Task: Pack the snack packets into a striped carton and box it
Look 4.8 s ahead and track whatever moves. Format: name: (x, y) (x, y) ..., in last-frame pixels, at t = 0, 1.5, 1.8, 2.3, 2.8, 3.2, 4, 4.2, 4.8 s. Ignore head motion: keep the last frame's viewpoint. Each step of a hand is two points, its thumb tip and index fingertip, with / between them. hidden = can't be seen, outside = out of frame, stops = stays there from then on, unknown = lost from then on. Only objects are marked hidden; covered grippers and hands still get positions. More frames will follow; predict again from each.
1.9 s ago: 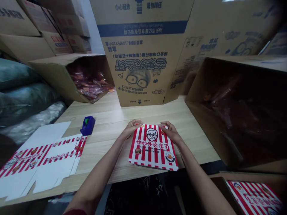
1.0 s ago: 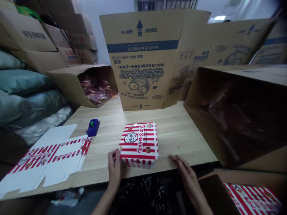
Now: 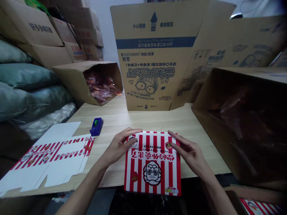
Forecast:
left hand: (138, 138)/(142, 129) (148, 151)/(147, 157) (130, 135)/(135, 131) (134, 138)/(132, 135) (126, 157)/(118, 136) (134, 140)/(136, 137) (134, 140)/(134, 138) (134, 139)/(133, 137) (135, 136)/(137, 137)
right hand: (171, 144)/(168, 133) (169, 156)/(162, 153) (170, 142)/(168, 142) (163, 143)/(162, 137) unknown

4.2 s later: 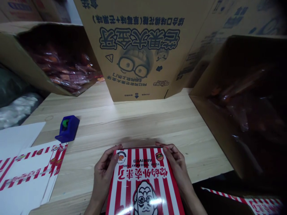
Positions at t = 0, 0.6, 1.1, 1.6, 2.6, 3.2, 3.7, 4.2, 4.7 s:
red and white striped carton: (143, 185) (143, 191) (143, 189) (142, 187) (141, 187) (140, 184) (141, 183) (142, 182) (144, 182)
left hand: (118, 154)/(118, 148) (119, 149)/(123, 148) (119, 148)/(123, 148) (120, 148)/(121, 146) (125, 146)/(128, 143) (126, 147)/(129, 147) (123, 147)/(125, 147) (120, 146)/(123, 147) (114, 146)/(115, 143)
right hand: (164, 146)/(162, 149) (160, 146)/(157, 144) (160, 147)/(157, 145) (160, 147)/(158, 146) (156, 147)/(154, 144) (154, 152)/(147, 152) (148, 147)/(145, 150) (138, 155)/(135, 148) (138, 156)/(135, 149)

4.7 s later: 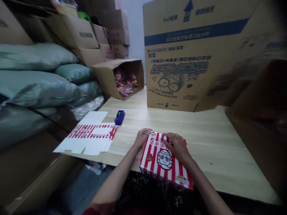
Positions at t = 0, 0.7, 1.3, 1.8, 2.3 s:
red and white striped carton: (165, 159) (163, 158) (163, 159) (160, 139) (160, 155)
blue tape dispenser: (120, 118) (129, 119) (132, 121) (133, 121) (135, 120)
left hand: (148, 130)/(148, 130) (126, 122)/(124, 120) (129, 118)/(129, 119) unknown

